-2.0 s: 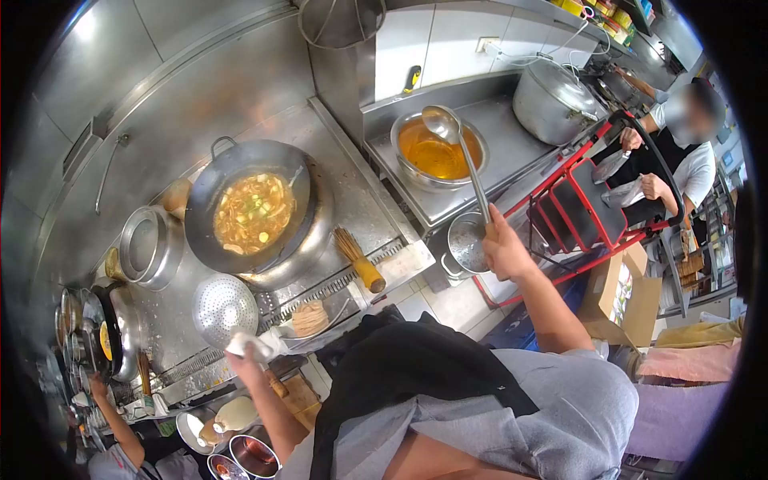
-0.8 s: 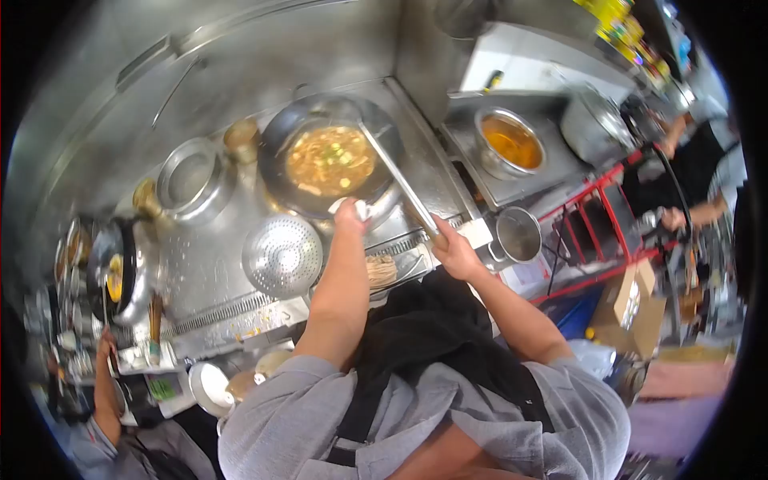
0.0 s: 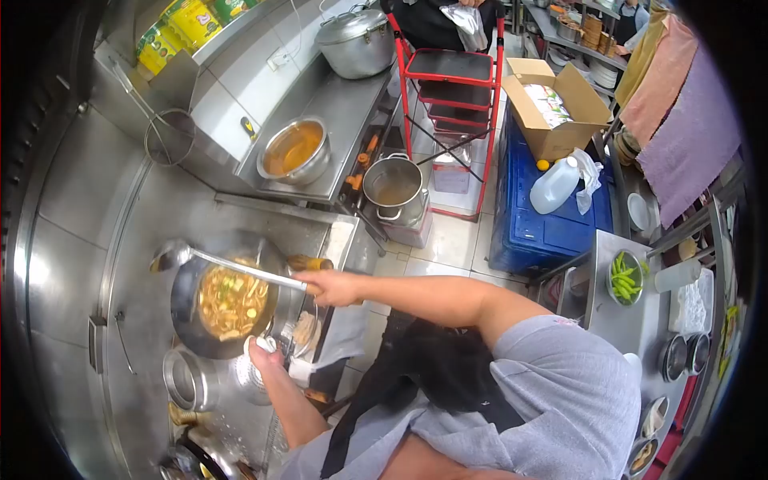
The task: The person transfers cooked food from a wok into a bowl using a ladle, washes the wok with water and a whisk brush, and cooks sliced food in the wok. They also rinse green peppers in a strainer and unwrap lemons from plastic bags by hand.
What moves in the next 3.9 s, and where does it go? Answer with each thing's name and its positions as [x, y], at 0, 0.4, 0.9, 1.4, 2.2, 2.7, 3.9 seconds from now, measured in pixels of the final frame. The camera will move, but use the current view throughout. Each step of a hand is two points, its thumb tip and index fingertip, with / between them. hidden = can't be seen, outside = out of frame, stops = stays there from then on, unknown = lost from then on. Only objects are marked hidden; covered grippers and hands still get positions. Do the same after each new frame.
black wok: [228, 296] [334, 226] [497, 197] [498, 220] [501, 222] [503, 226] [468, 228]
long metal ladle with wooden handle: [234, 266] [373, 207] [568, 218] [531, 253] [531, 261] [542, 281] [448, 284]
white cloth: [262, 346] [329, 325] [434, 265] [434, 262] [436, 262] [442, 264] [426, 275]
left hand: [254, 336]/[256, 331] [332, 317]/[331, 311] [442, 263]/[442, 256] [440, 262]/[444, 261] [442, 264]/[443, 264] [449, 265]/[452, 264] [435, 276]/[432, 272]
right hand: [317, 303]/[295, 279] [456, 273]/[444, 245] [551, 310]/[565, 286] [503, 301]/[532, 281] [507, 338]/[526, 299] [515, 354]/[538, 321] [444, 306]/[454, 288]

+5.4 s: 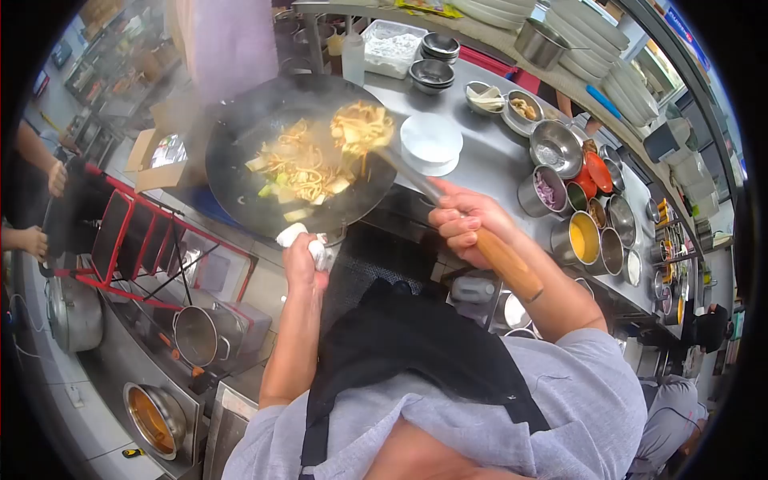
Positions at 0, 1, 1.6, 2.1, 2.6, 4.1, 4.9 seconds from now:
black wok: [300, 156] [356, 101] [368, 98] [374, 93] [380, 89] [373, 84] [377, 94]
long metal ladle with wooden handle: [422, 186] [495, 154] [459, 122] [506, 121] [449, 105] [467, 135] [447, 118]
white cloth: [306, 244] [355, 179] [360, 177] [365, 172] [366, 169] [362, 160] [357, 167]
left hand: [311, 234]/[310, 232] [363, 171]/[359, 167] [366, 167]/[362, 163] [374, 165]/[367, 158] [373, 160]/[369, 156] [365, 149]/[364, 148] [363, 155]/[364, 154]
right hand: [444, 200]/[426, 178] [513, 205]/[511, 169] [514, 161]/[485, 136] [561, 146]/[530, 127] [499, 144]/[472, 115] [527, 170]/[503, 151] [505, 154]/[478, 129]

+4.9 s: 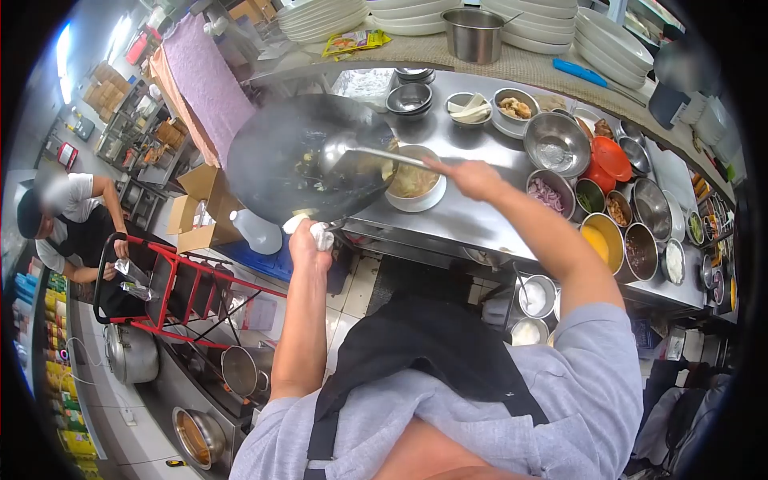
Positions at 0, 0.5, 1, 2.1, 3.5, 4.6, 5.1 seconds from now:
black wok: [312, 160] [305, 167] [317, 155] [221, 347] outside stops
long metal ladle with wooden handle: [394, 157] [455, 137] [383, 189] [194, 351] outside hidden outside
white cloth: [310, 232] [303, 233] [310, 231] [258, 405] outside [431, 404] [428, 418]
left hand: [313, 219]/[314, 219] [307, 224]/[305, 223] [312, 221]/[309, 219] [246, 396]/[244, 397] outside [425, 417]/[432, 407] [420, 402]/[424, 392]
right hand: [470, 176]/[430, 159] [540, 142]/[499, 132] [463, 205]/[427, 188] [282, 331]/[234, 319] outside unknown

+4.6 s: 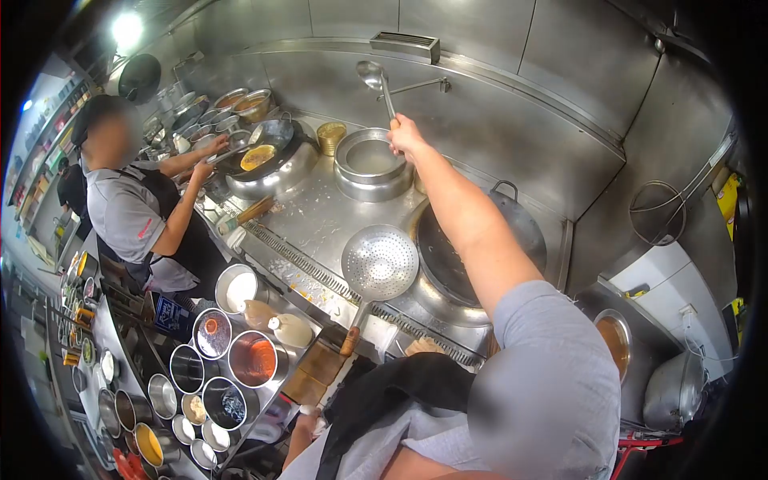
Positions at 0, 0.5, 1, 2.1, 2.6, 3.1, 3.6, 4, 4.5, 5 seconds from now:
long metal ladle with wooden handle: [388, 101] [480, 157] [509, 191] [379, 158] [455, 150] [526, 178] [476, 171] [453, 192] [383, 164] [407, 159]
white cloth: [312, 416] [319, 403] [326, 389] [298, 423] [326, 381] [330, 407] [328, 421] [324, 418] [295, 420] [309, 389]
metal swivel faucet: [412, 86] [423, 105] [423, 98] [423, 98] [444, 95] [463, 106] [431, 100] [424, 97] stops
left hand: [320, 407]/[316, 409] [326, 417]/[322, 422] [337, 387]/[332, 389] [313, 414]/[310, 421] [338, 380]/[333, 386] [342, 400]/[335, 406] [340, 414]/[335, 421] [332, 408]/[329, 413] [305, 416]/[303, 422] [310, 390]/[308, 393]
right hand: [388, 136]/[397, 112] [495, 240]/[502, 202] [511, 268]/[522, 234] [387, 212]/[394, 183] [480, 219]/[480, 182] [531, 255]/[542, 218] [489, 240]/[495, 204] [453, 244]/[464, 216] [366, 179]/[365, 177] [421, 174]/[419, 176]

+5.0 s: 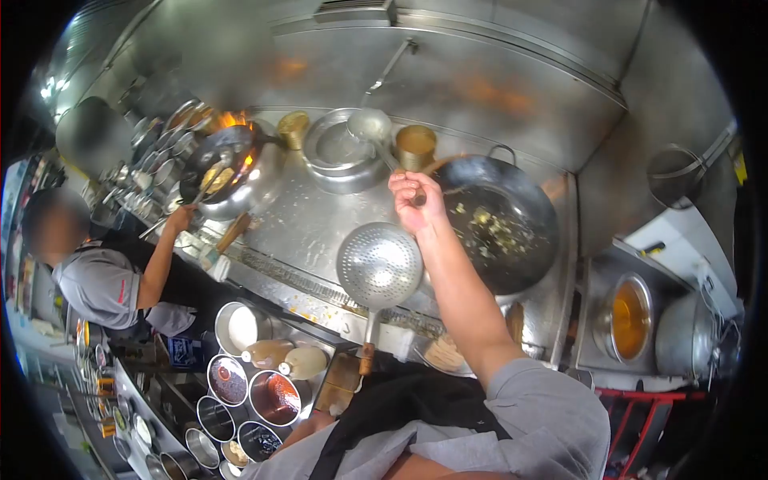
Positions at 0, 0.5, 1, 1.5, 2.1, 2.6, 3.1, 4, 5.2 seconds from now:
long metal ladle with wooden handle: [386, 156] [556, 242] [564, 287] [455, 205] [339, 151] [431, 161] [533, 248] [568, 318] [544, 347]
white cloth: [337, 408] [383, 392] [459, 290] [394, 325] [393, 336] [387, 337] [399, 336] [390, 360] [417, 256]
bamboo whisk brush: [515, 324] [515, 324] [515, 324] [515, 324] [515, 324] [515, 324] [515, 324] [515, 324] [488, 264]
left hand: [339, 410]/[337, 412] [392, 393]/[389, 389] [470, 289]/[468, 284] [404, 335]/[392, 315] [395, 354]/[384, 319] [384, 351]/[378, 324] [400, 348]/[393, 323] [390, 350]/[394, 345] [435, 255]/[412, 249]
right hand: [409, 172]/[406, 175] [576, 277]/[571, 263] [572, 370]/[587, 338] [475, 273]/[474, 244] [332, 156]/[336, 156] [450, 182]/[454, 182] [556, 297]/[549, 266] [542, 383]/[563, 357] [504, 277]/[498, 257]

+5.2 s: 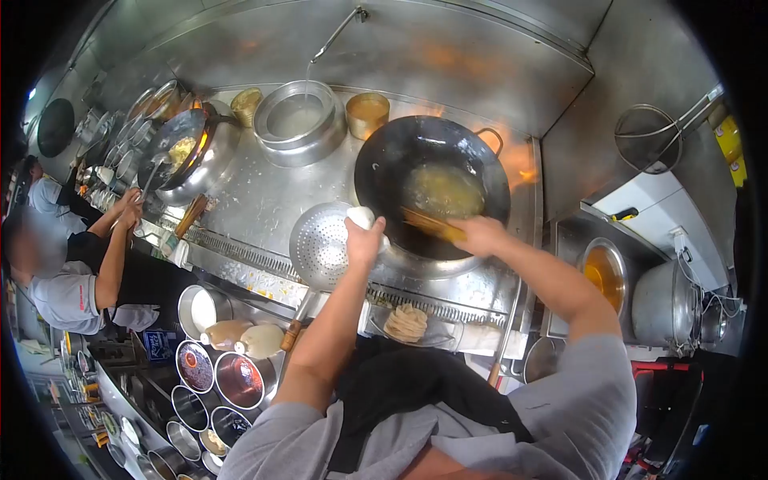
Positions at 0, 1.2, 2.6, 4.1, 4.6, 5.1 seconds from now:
white cloth: [364, 222] [366, 224] [369, 227] [362, 230] [313, 265] [366, 225]
bamboo whisk brush: [439, 227] [464, 160] [454, 171] [418, 163] [474, 221] [448, 225]
left hand: [381, 220]/[359, 216] [377, 226]/[355, 217] [381, 223]/[361, 216] [370, 229]/[356, 225] [312, 260]/[318, 259] [376, 230]/[362, 219]
right hand: [458, 241]/[451, 220] [474, 177]/[479, 168] [464, 183]/[468, 183] [430, 188]/[437, 168] [489, 229]/[488, 222] [466, 238]/[463, 223]

